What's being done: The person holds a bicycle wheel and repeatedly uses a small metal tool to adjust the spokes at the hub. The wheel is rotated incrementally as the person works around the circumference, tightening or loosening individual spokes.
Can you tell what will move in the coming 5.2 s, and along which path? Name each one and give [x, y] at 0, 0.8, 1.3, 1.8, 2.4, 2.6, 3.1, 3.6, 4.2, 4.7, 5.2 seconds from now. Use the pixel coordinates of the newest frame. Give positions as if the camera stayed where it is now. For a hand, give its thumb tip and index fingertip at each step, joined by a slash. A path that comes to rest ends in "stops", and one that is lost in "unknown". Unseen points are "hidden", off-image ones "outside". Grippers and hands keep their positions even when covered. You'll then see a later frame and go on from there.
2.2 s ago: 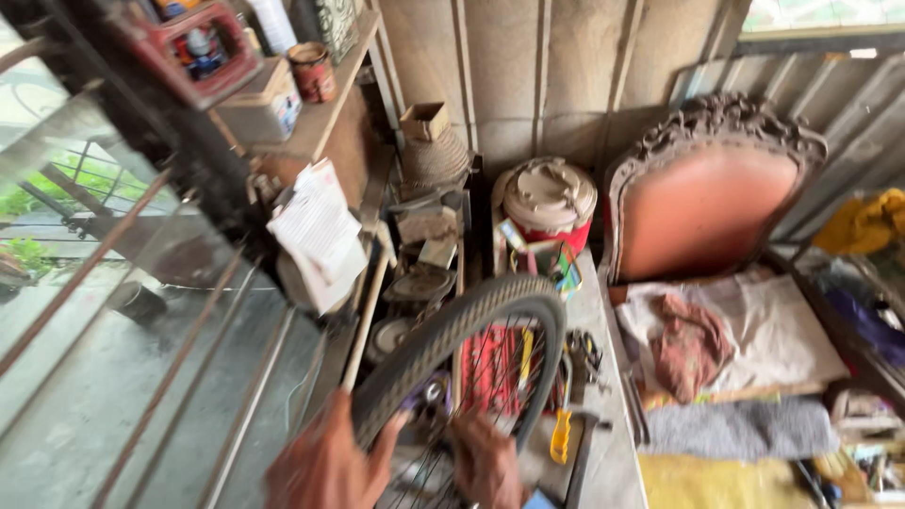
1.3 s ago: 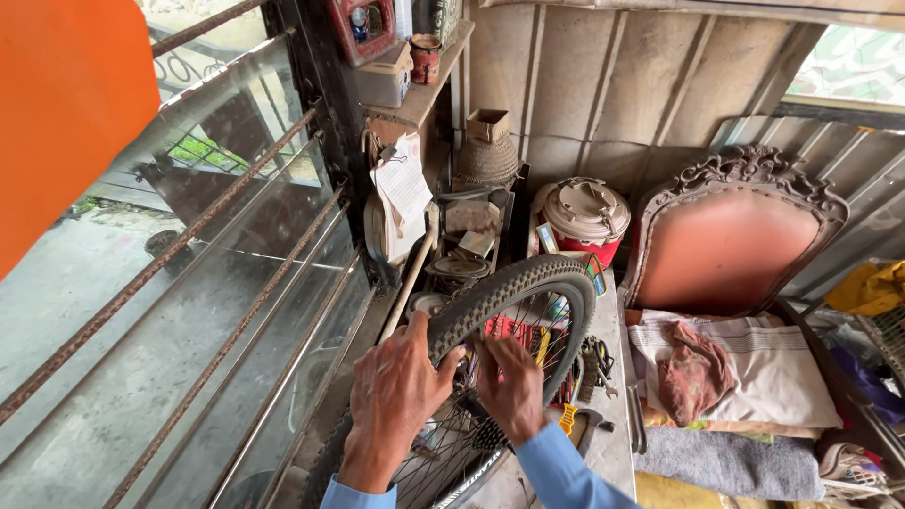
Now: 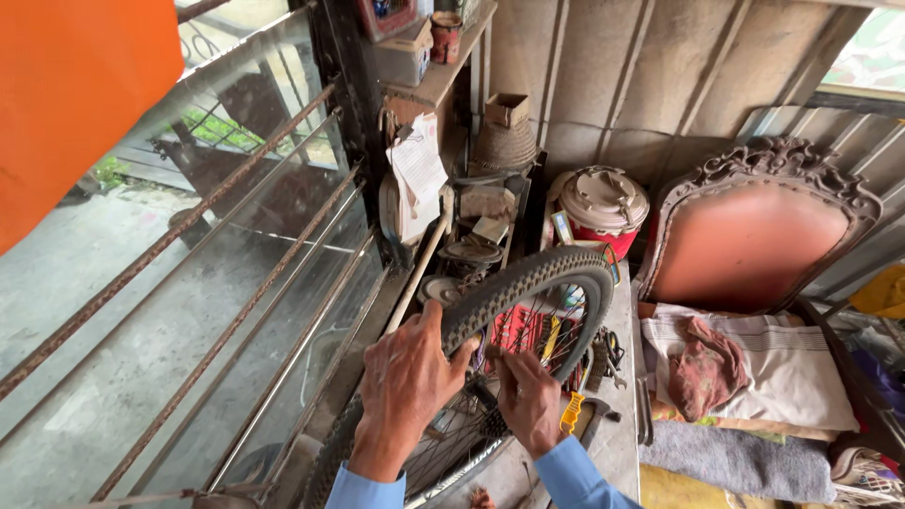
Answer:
small metal spoke wrench: [493, 355] [486, 351] [484, 358] [481, 353] [485, 354] [485, 330] [487, 331] [492, 334] [489, 347] [485, 347] [482, 343]
left hand: [474, 341]/[437, 317] [467, 337]/[432, 315] [461, 336]/[428, 317] [462, 337]/[424, 314] [457, 335]/[419, 309] [464, 336]/[429, 311] [466, 341]/[430, 326] [472, 347]/[436, 329] [467, 345]/[432, 330] stops
right hand: [503, 357]/[502, 352] [497, 356]/[493, 347] [494, 358]/[487, 351] [491, 352]/[489, 342] [496, 350]/[490, 349] [497, 333]/[491, 332] [498, 334]/[493, 334] [503, 336]/[498, 338] [498, 346]/[494, 342] stops

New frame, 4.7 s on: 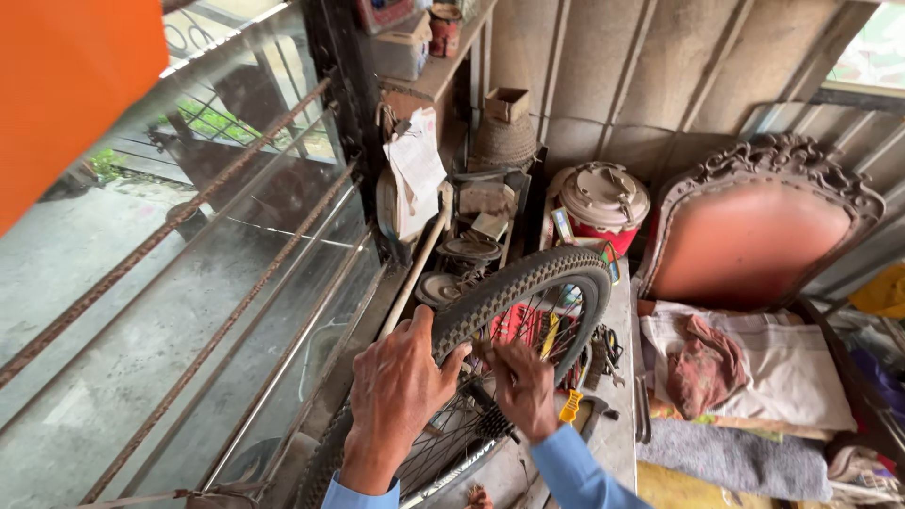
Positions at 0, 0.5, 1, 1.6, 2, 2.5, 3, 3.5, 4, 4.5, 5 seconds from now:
bicycle wheel with knobby black tire: [460, 385] [459, 385] [461, 385] [451, 380] [453, 380] [453, 383] [442, 390] [439, 394] stops
small metal spoke wrench: [482, 348] [479, 344] [540, 323] [501, 349] [493, 358] [487, 368] [477, 371] [471, 376] [474, 373] [473, 368] [473, 361]
left hand: [464, 348]/[428, 332] [461, 347]/[423, 332] [463, 350]/[425, 338] [450, 343]/[413, 318] [448, 344]/[411, 324] [473, 332]/[437, 303] [458, 336]/[426, 309] [448, 340]/[412, 317] [453, 337]/[415, 312] [450, 339]/[414, 306] [447, 343]/[409, 312]
right hand: [496, 354]/[492, 343] [492, 348]/[489, 341] [548, 331]/[544, 327] [516, 345]/[509, 345] [502, 356]/[499, 356] [499, 363]/[495, 363] [491, 367]/[488, 366] [483, 371]/[481, 366] [486, 372]/[481, 367] [487, 366]/[483, 364] [486, 360]/[485, 361]

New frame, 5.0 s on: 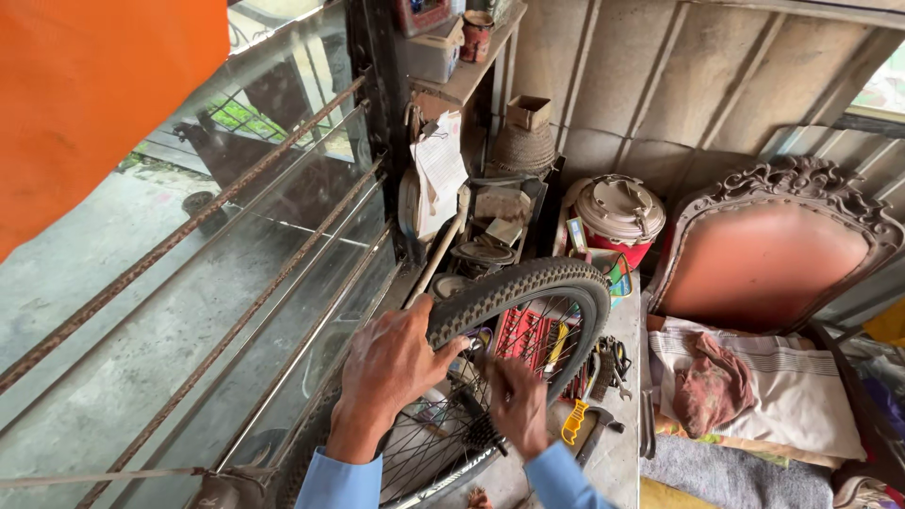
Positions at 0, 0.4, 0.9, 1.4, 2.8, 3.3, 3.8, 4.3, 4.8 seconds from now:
small metal spoke wrench: [484, 363] [502, 324] [505, 321] [502, 327] [483, 374] [481, 375] [479, 372] [496, 343] [498, 336]
left hand: [463, 343]/[427, 310] [467, 341]/[432, 320] [467, 340]/[434, 316] [465, 338]/[427, 304] [464, 346]/[430, 325] [460, 343]/[422, 319] [460, 342]/[420, 311] [460, 346]/[424, 322] [467, 346]/[431, 329]
right hand: [497, 363]/[496, 364] [511, 333]/[511, 340] [514, 326]/[509, 335] [509, 333]/[497, 343] [497, 372]/[495, 369] [493, 372]/[488, 373] [494, 372]/[489, 378] [500, 347]/[487, 352] [513, 340]/[503, 344]

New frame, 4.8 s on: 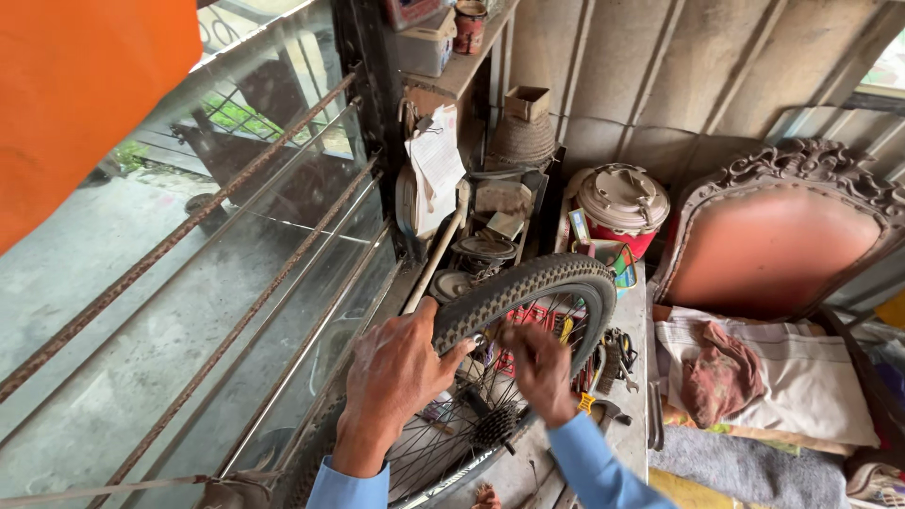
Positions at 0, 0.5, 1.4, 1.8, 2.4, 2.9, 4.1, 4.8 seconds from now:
small metal spoke wrench: [501, 332] [500, 324] [491, 343] [480, 377] [483, 381] [489, 372] [488, 355] [475, 366]
left hand: [467, 345]/[431, 329] [463, 343]/[424, 321] [462, 339]/[421, 312] [453, 337]/[413, 297] [459, 340]/[415, 298] [468, 346]/[430, 328] [490, 344]/[435, 343] [487, 341]/[437, 345]
right hand: [515, 336]/[506, 340] [516, 334]/[511, 338] [506, 346]/[501, 354] [493, 372]/[488, 373] [494, 374]/[487, 373] [501, 368]/[499, 367] [491, 358]/[485, 357] [476, 367]/[474, 355]

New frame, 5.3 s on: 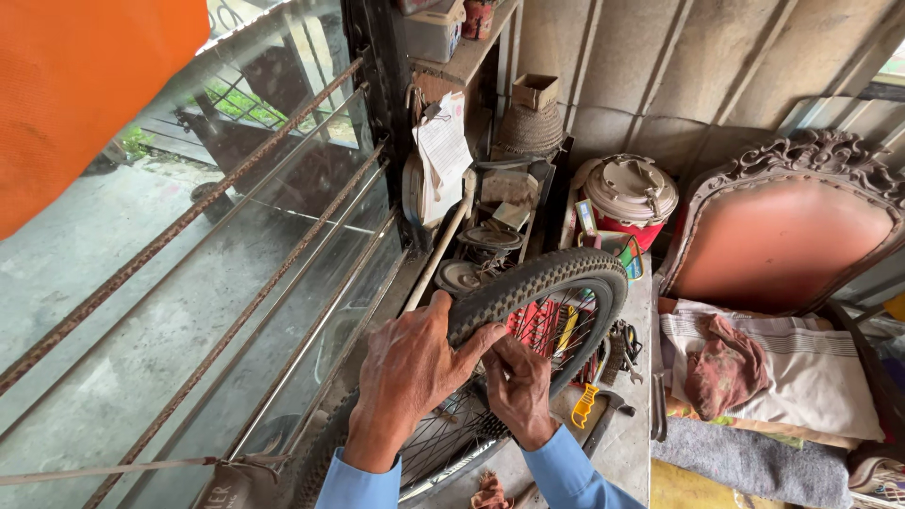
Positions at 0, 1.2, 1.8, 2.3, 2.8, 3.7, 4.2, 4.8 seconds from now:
small metal spoke wrench: [489, 349] [477, 380] [568, 318] [536, 329] [512, 351] [507, 346] [540, 310] [532, 309]
left hand: [497, 331]/[446, 331] [490, 348]/[435, 346] [495, 352]/[444, 351] [473, 356]/[420, 353] [441, 373]/[400, 356] [484, 333]/[448, 291] [475, 339]/[438, 296] [470, 338]/[437, 303]
right hand: [492, 353]/[486, 351] [494, 386]/[490, 374] [574, 322]/[574, 314] [547, 340]/[542, 332] [522, 357]/[521, 351] [521, 357]/[515, 347] [542, 310]/[538, 304] [539, 312]/[530, 312]

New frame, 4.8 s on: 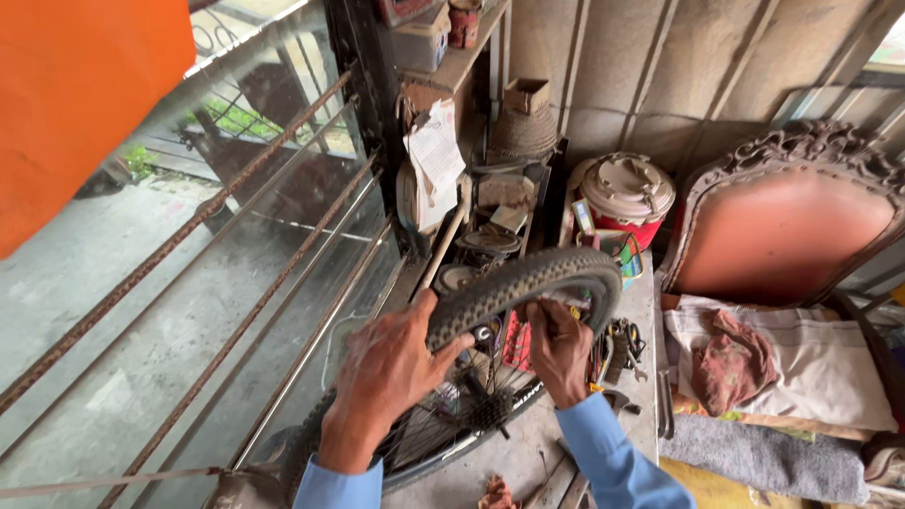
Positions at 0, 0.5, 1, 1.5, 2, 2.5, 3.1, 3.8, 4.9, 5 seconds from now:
bicycle wheel with knobby black tire: [457, 379] [451, 373] [453, 368] [453, 370] [453, 371] [450, 371] [450, 368] [449, 373] [432, 378] [427, 378]
small metal spoke wrench: [529, 310] [517, 306] [520, 303] [524, 299] [522, 301] [514, 311] [511, 318] [491, 359] [489, 348] [519, 313]
left hand: [465, 340]/[431, 306] [454, 330]/[415, 295] [459, 325]/[420, 287] [462, 326]/[425, 290] [456, 328]/[418, 298] [455, 325]/[415, 297] [455, 322]/[415, 295] [454, 325]/[417, 294] stops
right hand: [536, 312]/[527, 313] [525, 310]/[518, 321] [525, 310]/[519, 312] [529, 303]/[525, 308] [528, 309]/[518, 314] [519, 322]/[509, 320] [514, 320]/[506, 327] [502, 349]/[495, 354] [502, 346]/[500, 341] [520, 324]/[517, 322]

